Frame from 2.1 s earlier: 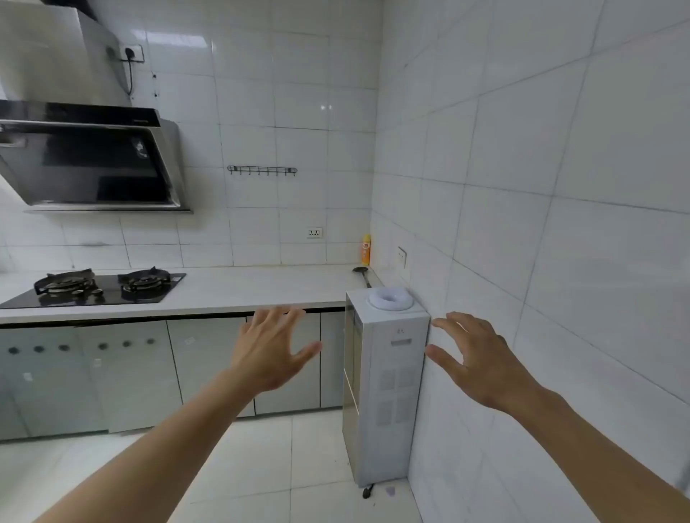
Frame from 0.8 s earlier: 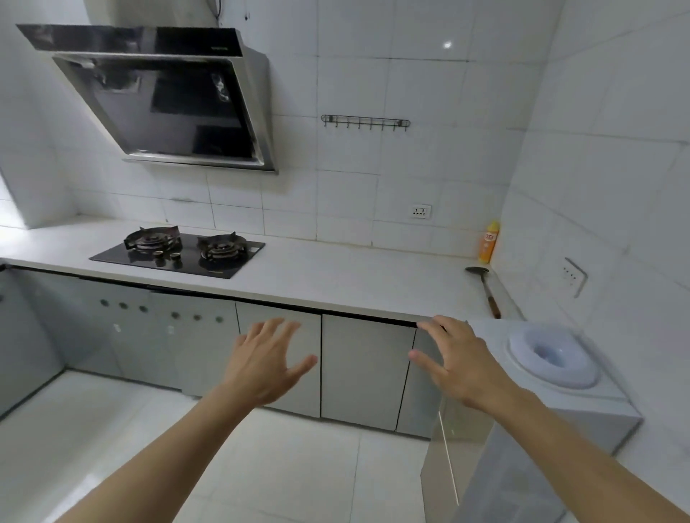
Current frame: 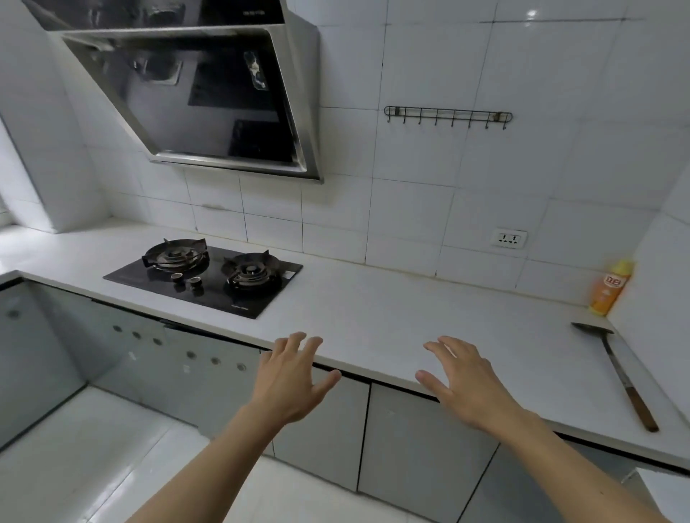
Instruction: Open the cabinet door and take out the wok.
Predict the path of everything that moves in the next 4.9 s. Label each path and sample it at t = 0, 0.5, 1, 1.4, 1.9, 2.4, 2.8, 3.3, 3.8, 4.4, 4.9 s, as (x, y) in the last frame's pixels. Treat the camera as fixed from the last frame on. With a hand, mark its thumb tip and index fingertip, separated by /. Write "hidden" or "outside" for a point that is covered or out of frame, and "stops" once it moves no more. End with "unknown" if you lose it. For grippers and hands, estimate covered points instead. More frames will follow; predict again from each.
grey cabinet door with black frame: (321, 426) (321, 426) (321, 426) (321, 426) (321, 426) (304, 408) (304, 412) (289, 416) (267, 422) (237, 426) (232, 422)
left hand: (339, 369)/(320, 334) (331, 319)/(318, 301) (348, 335)/(327, 325) (354, 356)/(334, 349) (340, 355)/(352, 368) (335, 360)/(351, 370) (342, 380)/(344, 384) (323, 415)/(311, 413) (258, 459)/(260, 429) (217, 462)/(204, 434) (221, 445)/(197, 416)
right hand: (427, 371)/(427, 340) (397, 311)/(402, 299) (392, 323)/(391, 319) (392, 361)/(387, 346) (392, 372)/(385, 357) (390, 371)/(384, 357) (390, 372)/(382, 356) (355, 382)/(350, 365) (325, 394)/(319, 377) (306, 390)/(302, 374) (304, 383)/(301, 368)

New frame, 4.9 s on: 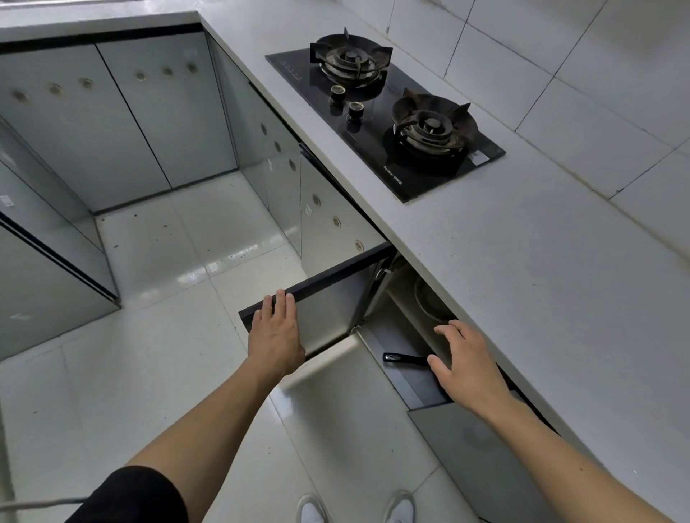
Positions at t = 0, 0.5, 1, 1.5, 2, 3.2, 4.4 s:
grey cabinet door with black frame: (323, 310) (369, 360) stops
grey cabinet door with black frame: (480, 458) (480, 458) (480, 458) (480, 458) (480, 458) (503, 484) outside
left hand: (298, 343)/(288, 294) (387, 308)/(375, 266) (487, 270)/(485, 235) (489, 308)/(505, 285) (494, 349)/(511, 333) (491, 363)/(513, 348) (499, 396)/(527, 379)
right hand: (431, 354)/(437, 326) (502, 356)/(513, 327) (564, 335)/(580, 314) (569, 371)/(590, 383) (545, 436)/(580, 448) (591, 444)/(539, 417) (496, 498)/(499, 507)

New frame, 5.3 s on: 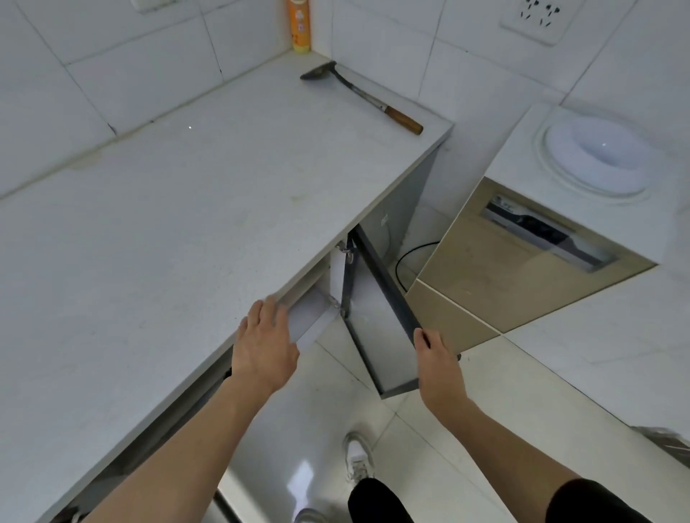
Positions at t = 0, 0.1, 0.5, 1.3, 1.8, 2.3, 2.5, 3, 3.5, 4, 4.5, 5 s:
grey cabinet door with black frame: (383, 318) (388, 314) (398, 305) (414, 297) (399, 285) stops
left hand: (293, 340)/(283, 306) (294, 338)/(283, 304) (298, 340)/(283, 303) (306, 337)/(287, 303) (279, 385)/(251, 357) (215, 507)/(176, 486) (210, 501)/(174, 490) (248, 440)/(217, 436) (251, 409)/(232, 406) (246, 400)/(232, 394) (236, 393)/(224, 382) (238, 410)/(226, 390)
right hand: (426, 381)/(422, 336) (431, 385)/(432, 338) (415, 359)/(450, 313) (441, 331)/(464, 290) (387, 336)/(393, 300) (312, 412)/(298, 365) (285, 393)/(268, 356) (293, 370)/(278, 348) (279, 373)/(269, 357) (269, 367)/(258, 351) (274, 366)/(262, 351) (277, 364)/(265, 350)

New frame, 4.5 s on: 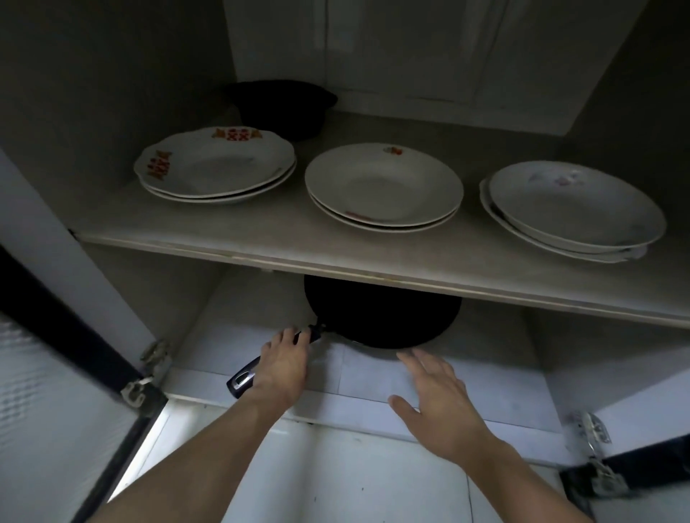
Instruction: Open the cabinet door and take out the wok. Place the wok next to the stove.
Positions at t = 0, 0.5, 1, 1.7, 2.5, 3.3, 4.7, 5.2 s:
black wok: (383, 308) (371, 317) (351, 347) (350, 356) hidden hidden hidden hidden
left hand: (297, 362)/(304, 329) (272, 384)/(294, 340) (213, 449)/(258, 393) (195, 466)/(240, 421) unknown
right hand: (392, 389)/(399, 342) (400, 394)/(405, 348) (385, 421)/(385, 401) (408, 458)/(403, 438) unknown

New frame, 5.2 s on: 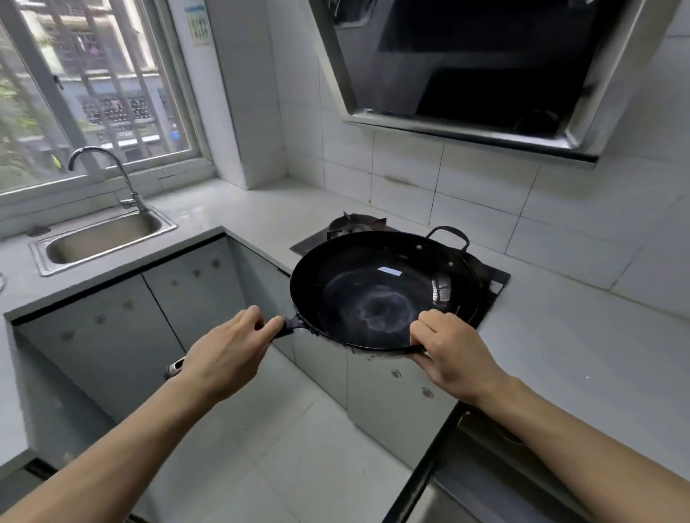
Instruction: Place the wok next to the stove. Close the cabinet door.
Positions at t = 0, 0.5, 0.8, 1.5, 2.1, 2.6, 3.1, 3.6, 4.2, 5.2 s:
black wok: (386, 291) (343, 235) (313, 216) (282, 198) (277, 203) (279, 205) (281, 209) stops
left hand: (264, 343)/(275, 326) (235, 257)/(250, 245) (217, 237)/(231, 225) (216, 204)/(227, 199) (217, 209)/(224, 200) (216, 211)/(226, 204) (220, 216)/(229, 208) (221, 229)/(229, 217) (254, 215)/(255, 205) (340, 337)/(353, 326)
right hand: (412, 354)/(422, 347) (341, 266)/(346, 257) (311, 239)/(313, 230) (289, 211)/(287, 202) (280, 214)/(277, 205) (279, 215)/(277, 207) (281, 222)/(279, 213) (276, 232)/(277, 224) (279, 218)/(291, 211) (359, 375)/(408, 386)

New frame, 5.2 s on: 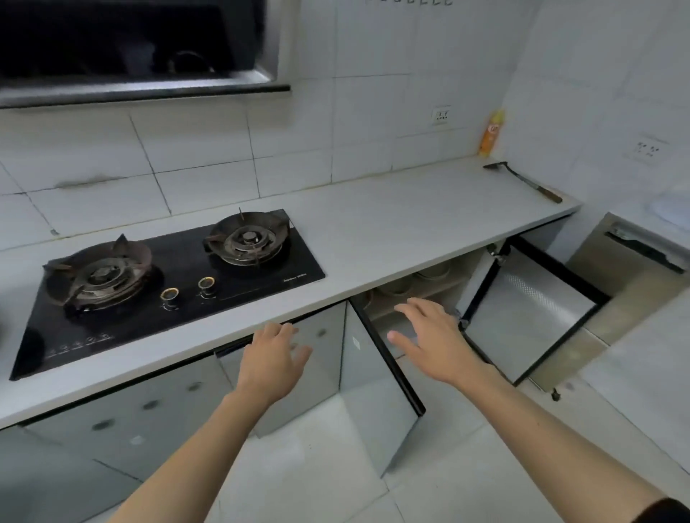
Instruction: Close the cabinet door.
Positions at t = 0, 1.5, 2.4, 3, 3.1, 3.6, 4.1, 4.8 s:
grey cabinet door with black frame: (377, 388) (390, 349) (408, 335) (404, 306) (401, 306) (401, 301) (394, 310) (394, 310)
left hand: (307, 343)/(294, 328) (392, 318)/(377, 328) (406, 310)/(417, 310) (406, 281)/(409, 280) (406, 278)/(407, 278) (427, 259)/(430, 260) (498, 238)/(494, 243) (513, 251)/(499, 247)
right hand: (387, 330)/(397, 306) (428, 263)/(414, 251) (432, 262)/(419, 255) (440, 250)/(427, 246) (440, 250)/(427, 246) (465, 241)/(453, 231) (559, 239)/(554, 232) (575, 264)/(575, 267)

